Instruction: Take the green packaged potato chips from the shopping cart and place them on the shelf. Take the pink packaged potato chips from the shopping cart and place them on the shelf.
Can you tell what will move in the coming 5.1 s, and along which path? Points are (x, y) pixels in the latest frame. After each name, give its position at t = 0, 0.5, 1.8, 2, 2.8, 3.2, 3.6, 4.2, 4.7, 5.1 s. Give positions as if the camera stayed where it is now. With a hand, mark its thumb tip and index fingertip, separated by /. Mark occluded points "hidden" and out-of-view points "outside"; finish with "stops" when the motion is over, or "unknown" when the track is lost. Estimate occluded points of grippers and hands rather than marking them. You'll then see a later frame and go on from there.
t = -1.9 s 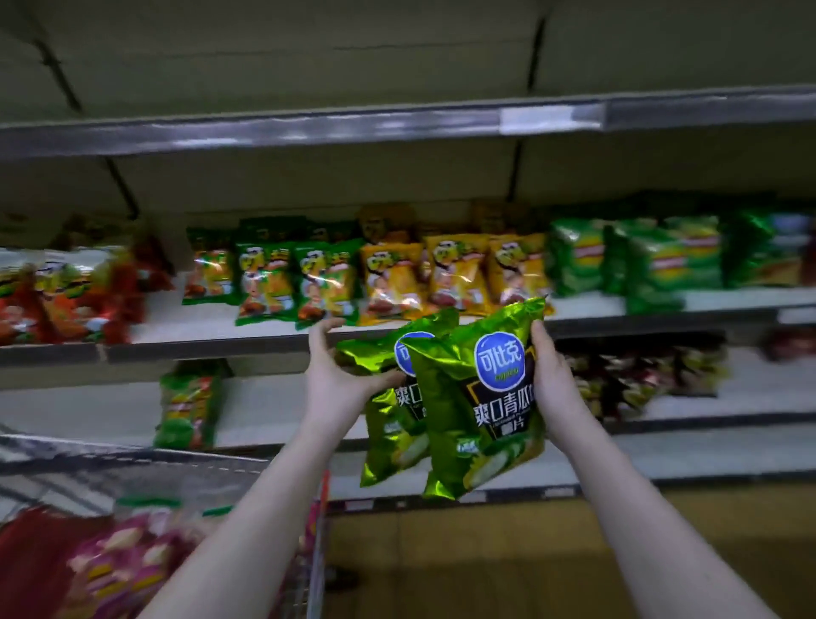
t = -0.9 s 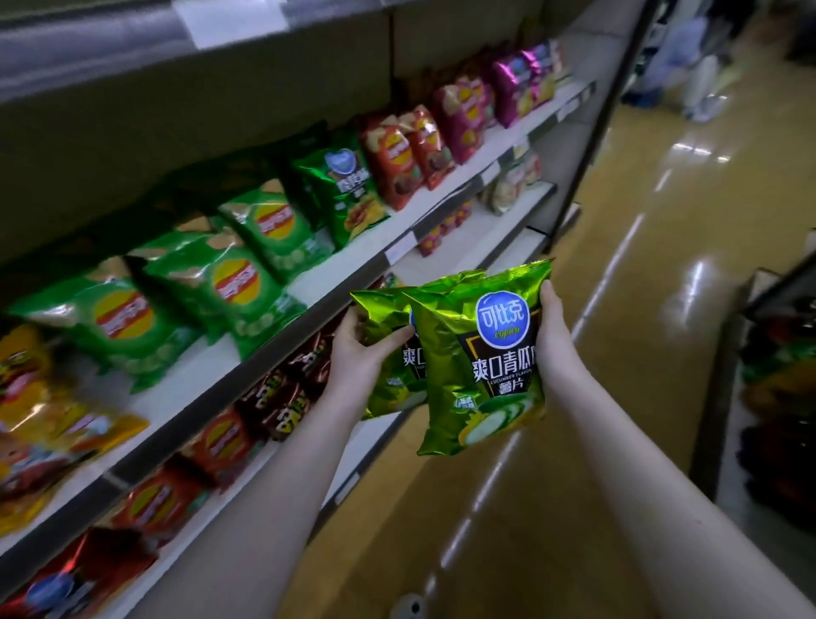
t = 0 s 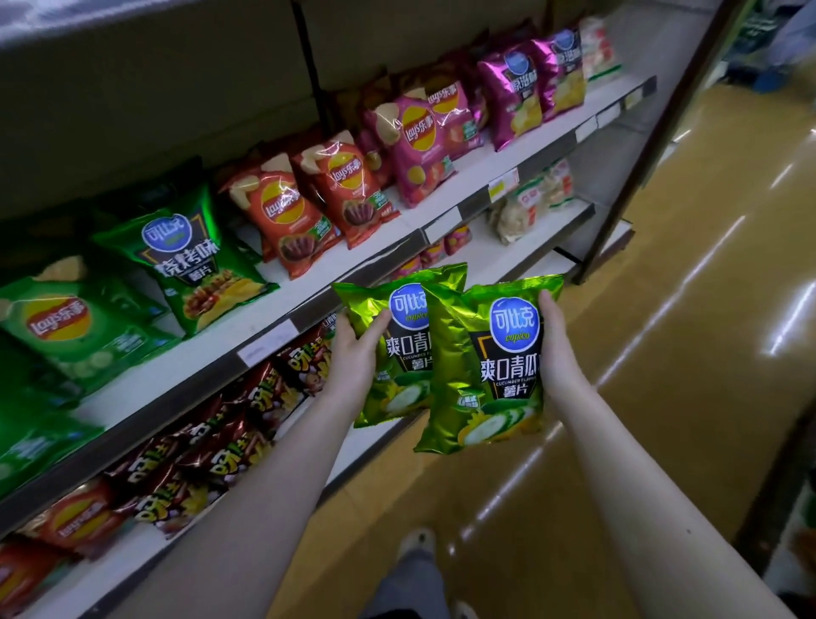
green cucumber chip bag: (400, 347) (427, 279) (358, 339) stops
green cucumber chip bag: (492, 365) (513, 262) (408, 311) (407, 300) (371, 293) (372, 296) (379, 297) (379, 297) (379, 297) hidden
left hand: (388, 307)/(366, 302) (431, 221)/(404, 227) (382, 333)/(332, 329) (369, 334)/(332, 336) (357, 341)/(331, 338) (356, 341)/(353, 339) (356, 336)/(355, 338) (385, 311)/(389, 303) (241, 504)/(238, 480) unknown
right hand: (538, 295)/(516, 313) (520, 209)/(505, 226) (407, 288)/(406, 288) (406, 278)/(405, 276) (371, 286)/(382, 278) (376, 291)/(372, 289) (382, 301)/(372, 302) (415, 279)/(402, 286) (301, 396)/(274, 413) outside

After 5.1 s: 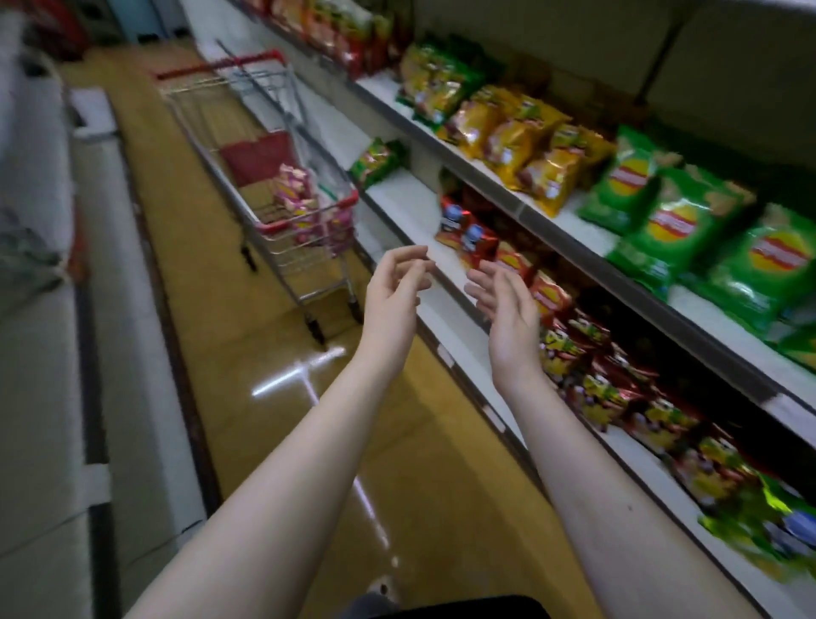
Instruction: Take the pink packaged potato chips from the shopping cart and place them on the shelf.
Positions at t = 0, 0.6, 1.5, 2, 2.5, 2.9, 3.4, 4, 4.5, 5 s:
pink Lay's chip bag: hidden (310, 211) (310, 211) (310, 211) (304, 205) (307, 195) (290, 162) (288, 147) (288, 93) (313, 83)
pink Lay's chip bag: hidden (346, 233) (346, 233) (346, 233) (345, 232) (345, 229) (356, 244) (352, 224) (341, 135) (373, 109)
left hand: (419, 258)/(431, 250) (275, 152)/(284, 151) (257, 111)/(259, 110) (295, 167)/(287, 165) (311, 205)/(293, 209) (307, 196)/(299, 196) (286, 153)/(287, 157) (293, 138)/(297, 144) (287, 65)/(307, 99) (314, 52)/(332, 74)
right hand: (498, 272)/(478, 264) (338, 157)/(329, 150) (301, 124)/(300, 124) (333, 171)/(336, 176) (337, 186)/(340, 189) (337, 184)/(340, 185) (334, 213)/(359, 213) (332, 189)/(352, 183) (319, 98)/(339, 90) (335, 67)/(360, 58)

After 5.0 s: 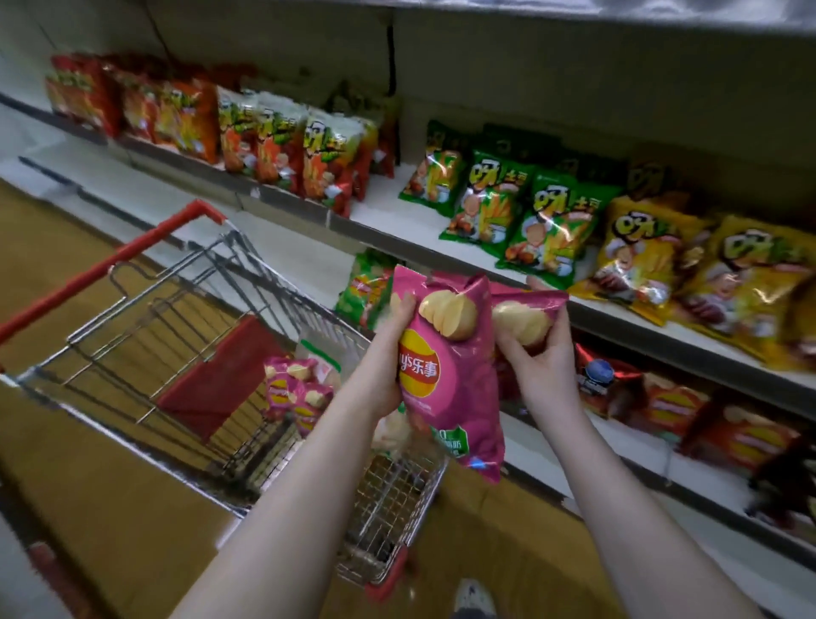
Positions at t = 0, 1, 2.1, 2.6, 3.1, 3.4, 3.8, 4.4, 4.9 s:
pink Lay's chip bag: (446, 370) outside outside outside outside outside outside outside outside
pink Lay's chip bag: (520, 334) outside hidden hidden outside outside outside outside outside
left hand: (417, 303)/(451, 320) outside unknown

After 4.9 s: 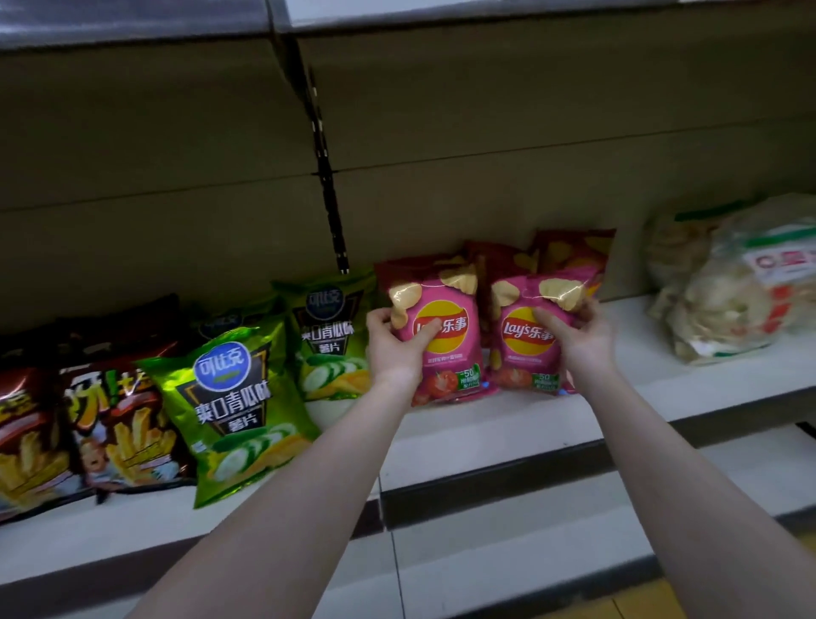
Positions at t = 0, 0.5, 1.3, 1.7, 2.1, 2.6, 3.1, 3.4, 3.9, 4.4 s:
pink Lay's chip bag: (439, 334) (440, 342) (452, 344) (451, 346) (450, 349) (433, 345) stops
left hand: (439, 318)/(398, 312) (444, 330)/(400, 325) (466, 324)/(421, 305) (464, 326)/(428, 311) (463, 333)/(431, 316) (458, 176)/(444, 166) unknown
right hand: (533, 309)/(555, 296) (538, 311)/(564, 299) (547, 326)/(579, 304) (545, 312)/(570, 292) (556, 313)/(576, 300) (595, 146)/(566, 141) unknown

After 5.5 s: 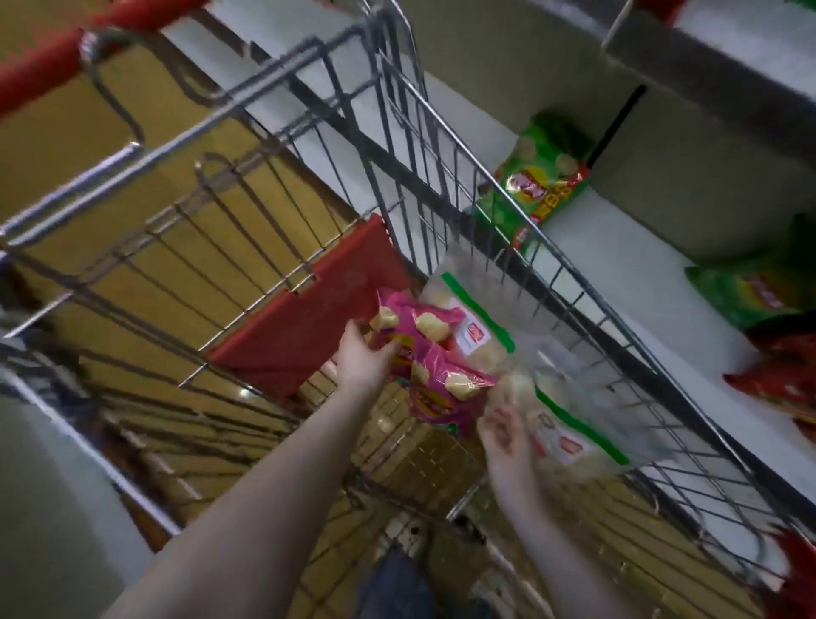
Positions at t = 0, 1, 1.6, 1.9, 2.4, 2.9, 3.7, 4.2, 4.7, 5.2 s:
pink Lay's chip bag: (408, 327) (366, 306) (506, 266) outside hidden hidden hidden hidden hidden hidden
pink Lay's chip bag: (447, 387) (423, 394) (600, 423) outside hidden hidden hidden hidden hidden hidden
left hand: (404, 336)/(372, 319) (364, 314)/(345, 294) (518, 215)/(467, 180) unknown
right hand: (477, 419)/(482, 402) (420, 410)/(450, 374) (685, 406)/(662, 380) unknown

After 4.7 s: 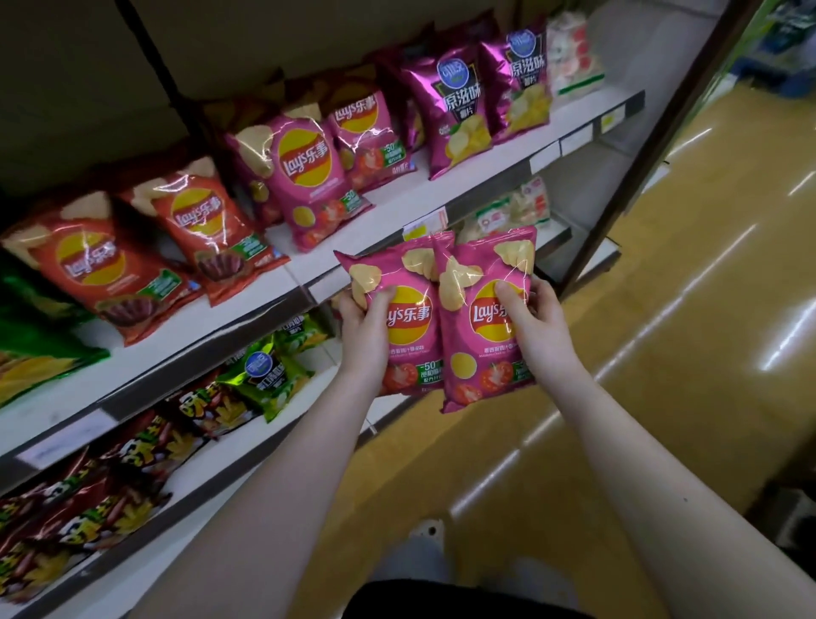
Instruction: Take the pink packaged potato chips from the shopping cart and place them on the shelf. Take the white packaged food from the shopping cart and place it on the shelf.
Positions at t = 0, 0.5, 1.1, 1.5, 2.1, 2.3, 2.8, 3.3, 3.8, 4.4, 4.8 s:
pink Lay's chip bag: (402, 315) (456, 283) (436, 300) (402, 302) (405, 300) (406, 301) (406, 302) (405, 303) (405, 303) (405, 303) hidden
pink Lay's chip bag: (488, 318) (521, 265) (473, 283) (439, 278) (425, 262) (422, 262) (427, 263) (427, 263) (427, 263) (427, 263) hidden
left hand: (388, 284)/(363, 283) (446, 256)/(416, 265) (427, 283)/(404, 291) (401, 296)/(377, 297) (405, 293)/(384, 291) (404, 295)/(384, 294) (403, 299)/(377, 297) (401, 296)/(389, 294) (435, 282)/(428, 275) outside unknown
right hand: (496, 281)/(510, 276) (529, 230)/(526, 230) (474, 261)/(473, 257) (444, 267)/(443, 262) (428, 251)/(430, 244) (424, 251)/(426, 246) (428, 281)/(426, 272) (442, 276)/(434, 272) (462, 245)/(447, 245) (214, 506)/(184, 523) outside

